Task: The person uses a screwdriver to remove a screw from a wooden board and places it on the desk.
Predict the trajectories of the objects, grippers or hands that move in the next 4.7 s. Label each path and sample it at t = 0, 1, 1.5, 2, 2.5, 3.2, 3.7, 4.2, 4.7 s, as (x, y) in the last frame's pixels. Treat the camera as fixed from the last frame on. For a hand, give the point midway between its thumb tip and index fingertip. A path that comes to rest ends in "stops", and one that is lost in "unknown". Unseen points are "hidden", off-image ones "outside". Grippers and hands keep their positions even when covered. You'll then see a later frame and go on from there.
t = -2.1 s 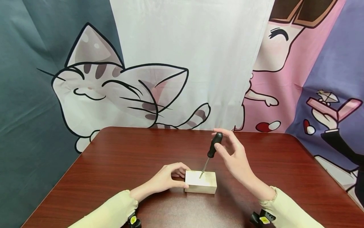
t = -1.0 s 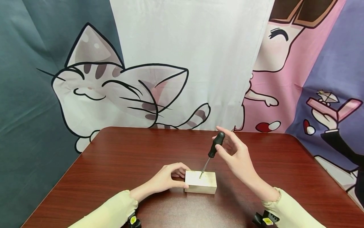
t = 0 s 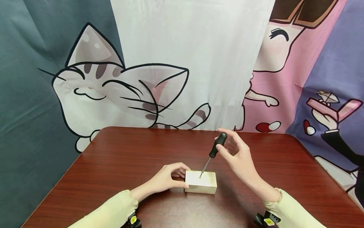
black-handled screwdriver: (214, 152) (216, 153) (213, 153) (213, 153) (216, 152) (218, 149) (225, 150) (234, 158) (245, 164)
right hand: (217, 139) (218, 140) (215, 141) (213, 143) (217, 142) (222, 142) (230, 149) (240, 158) (253, 167)

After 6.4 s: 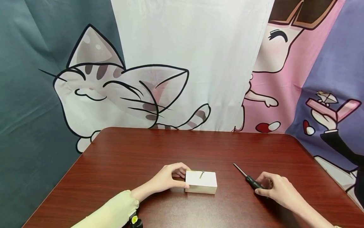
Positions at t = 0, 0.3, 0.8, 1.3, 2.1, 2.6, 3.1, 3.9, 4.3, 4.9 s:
small metal screw: (201, 175) (201, 175) (201, 175) (201, 175) (203, 175) (202, 173) (197, 169) (176, 167) (167, 167) (157, 170)

